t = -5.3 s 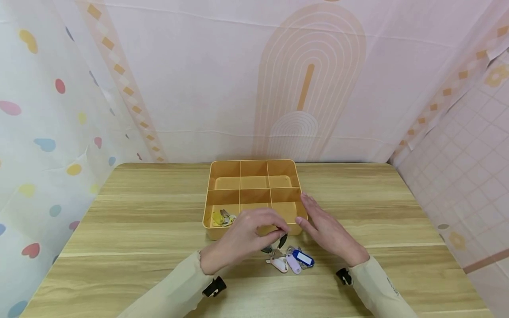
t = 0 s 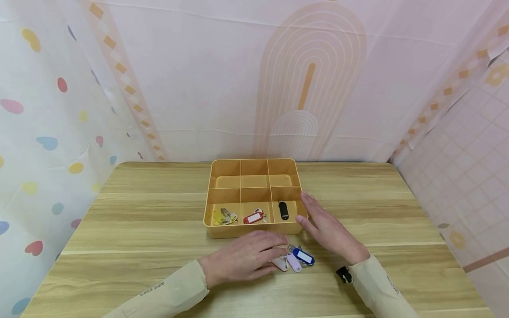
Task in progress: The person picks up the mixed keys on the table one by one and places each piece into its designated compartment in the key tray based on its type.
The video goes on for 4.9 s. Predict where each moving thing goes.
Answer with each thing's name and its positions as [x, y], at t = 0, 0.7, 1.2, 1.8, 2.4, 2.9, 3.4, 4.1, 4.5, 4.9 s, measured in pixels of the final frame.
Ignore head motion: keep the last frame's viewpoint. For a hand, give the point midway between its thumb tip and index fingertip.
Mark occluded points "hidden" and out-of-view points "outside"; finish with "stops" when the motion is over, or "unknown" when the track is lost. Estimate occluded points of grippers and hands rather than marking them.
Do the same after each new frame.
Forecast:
key with black tag: hidden hidden hidden hidden [269, 257] [265, 257] [271, 250] [276, 227] [281, 215] hidden
left hand: [271, 259] [265, 259] [261, 259] [261, 260] [260, 258] [260, 251] [262, 243] [268, 221] [273, 207] unknown

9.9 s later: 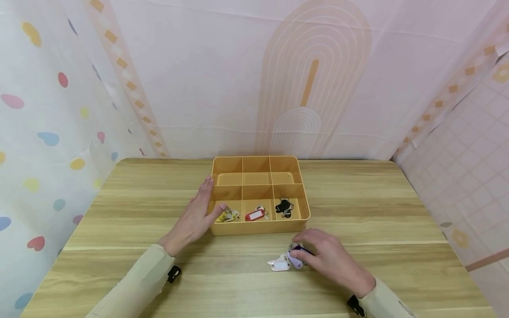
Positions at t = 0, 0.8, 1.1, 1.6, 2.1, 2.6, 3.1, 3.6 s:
key with white tag: [279, 264] [279, 263] [279, 264] [286, 266] [290, 253] [296, 236] [301, 212] hidden
right hand: [280, 247] [275, 260] [275, 262] [275, 259] [280, 248] [288, 230] [293, 204] unknown

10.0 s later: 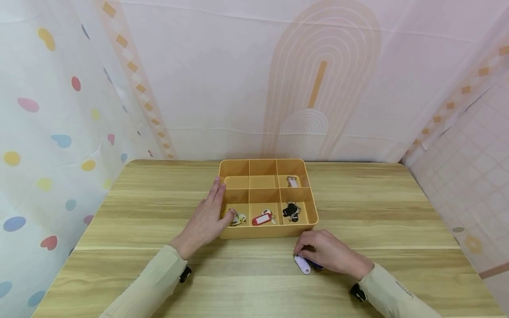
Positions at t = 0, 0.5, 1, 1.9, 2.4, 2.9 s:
key with lilac tag: [302, 264] [301, 258] [297, 251] [296, 232] [291, 217] hidden
right hand: [284, 253] [286, 250] [286, 244] [287, 225] [283, 211] unknown

